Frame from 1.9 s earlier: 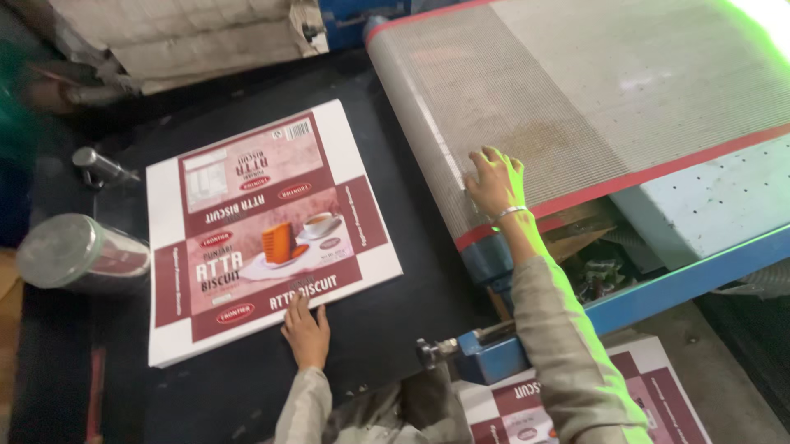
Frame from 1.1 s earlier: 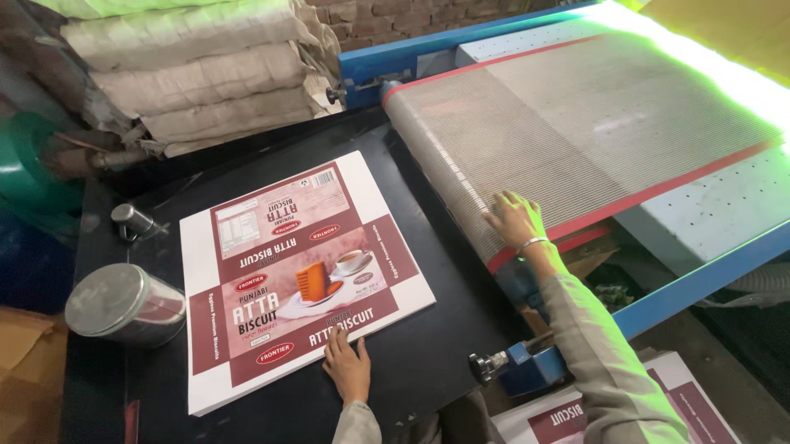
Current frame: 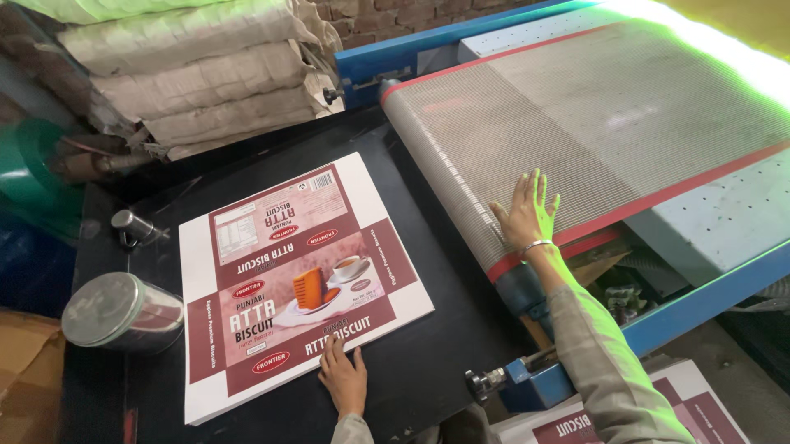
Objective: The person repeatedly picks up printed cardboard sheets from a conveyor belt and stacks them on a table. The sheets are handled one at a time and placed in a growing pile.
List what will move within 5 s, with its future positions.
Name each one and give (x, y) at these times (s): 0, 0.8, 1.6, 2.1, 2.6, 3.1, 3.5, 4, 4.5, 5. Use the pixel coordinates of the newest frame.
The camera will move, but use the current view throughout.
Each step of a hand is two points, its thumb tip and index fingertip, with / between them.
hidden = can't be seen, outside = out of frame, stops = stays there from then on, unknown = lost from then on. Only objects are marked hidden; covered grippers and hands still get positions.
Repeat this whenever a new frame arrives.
left hand: (358, 348)/(340, 339) (364, 348)/(342, 336) (384, 318)/(338, 297) (376, 330)/(340, 312) (378, 348)/(344, 309) (355, 319)/(344, 303) (378, 348)/(339, 311) (367, 342)/(338, 319) (356, 337)/(338, 321) (360, 347)/(332, 321)
right hand: (490, 203)/(527, 173) (482, 215)/(494, 192) (407, 304)/(392, 268) (425, 270)/(419, 232) (429, 261)/(423, 226) (446, 234)/(453, 197) (454, 229)/(464, 196) (453, 226)/(462, 193) (461, 219)/(470, 188) (462, 216)/(472, 186)

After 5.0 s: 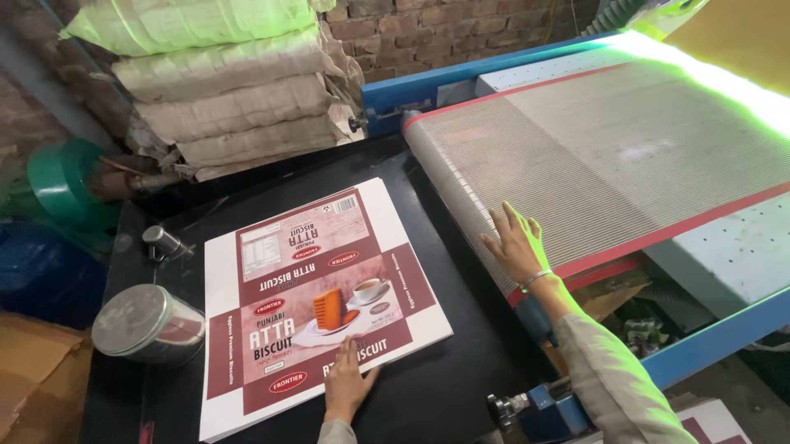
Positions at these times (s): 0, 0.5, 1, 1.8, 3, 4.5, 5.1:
left hand: (378, 364)/(351, 337) (376, 366)/(359, 341) (384, 368)/(354, 341) (392, 364)/(354, 339) (398, 366)/(358, 336) (397, 364)/(365, 332) (394, 372)/(360, 338)
right hand: (483, 237)/(493, 208) (474, 244)/(467, 233) (433, 383)/(406, 331) (480, 246)/(469, 224) (495, 239)/(496, 232) stops

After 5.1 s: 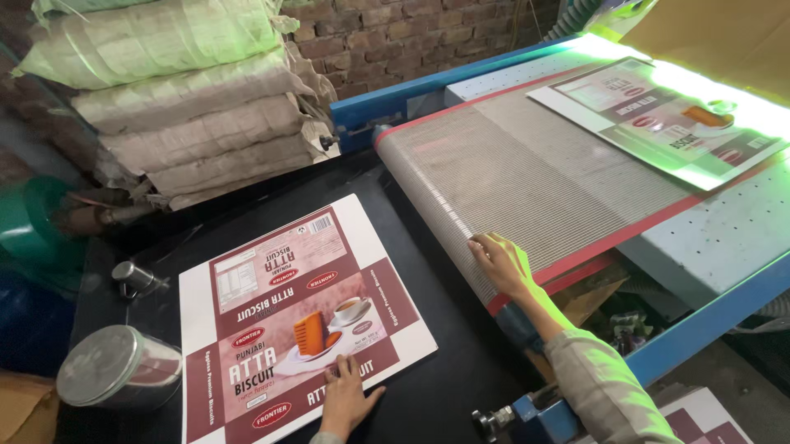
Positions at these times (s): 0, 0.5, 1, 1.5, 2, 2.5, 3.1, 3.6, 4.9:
printed biscuit carton sheet: (667, 113) (667, 113) (615, 129) (430, 217) (298, 309) (287, 309) (294, 305) stops
left hand: (383, 389)/(346, 357) (404, 353)/(391, 330) (409, 295)/(417, 299) (337, 326)/(345, 312) (211, 420)/(192, 417) outside/(200, 423) (228, 441)/(208, 412) unknown
right hand: (471, 245)/(473, 239) (551, 221)/(565, 195) (617, 225)/(615, 226) (395, 342)/(372, 324) (402, 361)/(374, 346) (419, 371)/(406, 311) (418, 317)/(411, 267) (757, 209)/outside (463, 262)/(470, 223)

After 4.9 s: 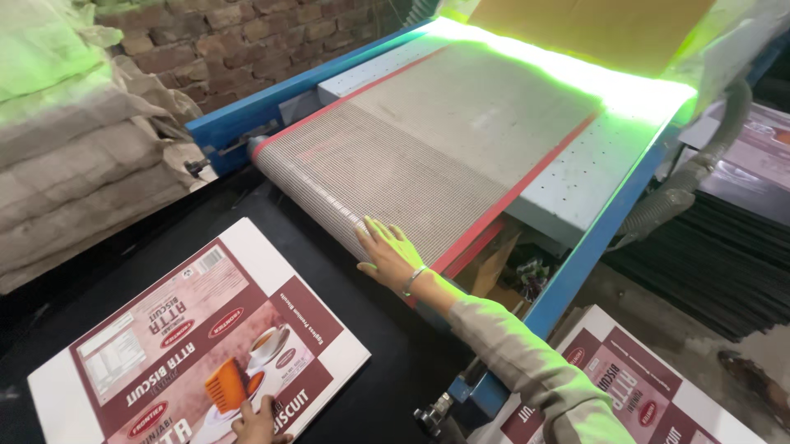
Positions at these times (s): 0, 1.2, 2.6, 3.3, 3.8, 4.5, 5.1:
left hand: (294, 439)/(276, 393) outside/(260, 400) stops
right hand: (361, 268)/(359, 227) (364, 264)/(371, 230) (364, 264)/(373, 230) (363, 264)/(374, 230) (364, 261)/(375, 228) (367, 259)/(379, 225) (370, 258)/(382, 221)

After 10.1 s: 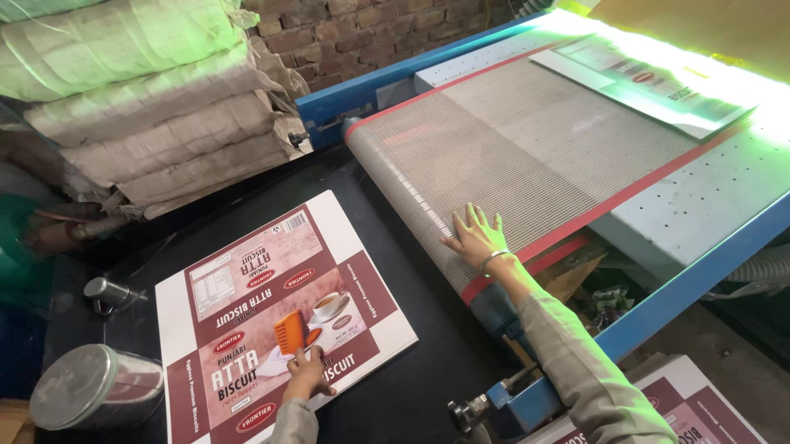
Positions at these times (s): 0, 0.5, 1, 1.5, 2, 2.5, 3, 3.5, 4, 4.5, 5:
printed biscuit carton sheet: (654, 84) (654, 84) (654, 84) (561, 115) (355, 232) (258, 313) (264, 311) (272, 309) stops
left hand: (335, 396)/(320, 351) (337, 399)/(327, 354) (382, 367)/(369, 334) (384, 308)/(390, 308) (275, 358)/(270, 346) (185, 438)/(168, 433) outside/(178, 438) outside/(181, 436) outside/(225, 404) (337, 417)/(308, 367) (334, 419)/(310, 368)
right hand: (440, 240)/(455, 212) (455, 232)/(475, 208) (517, 209)/(538, 190) (499, 207)/(497, 199) (393, 327)/(369, 310) (381, 361)/(360, 350) (393, 328)/(396, 293) (396, 329)/(390, 292) (400, 282)/(388, 246) (461, 235)/(462, 206) (455, 244)/(454, 218)

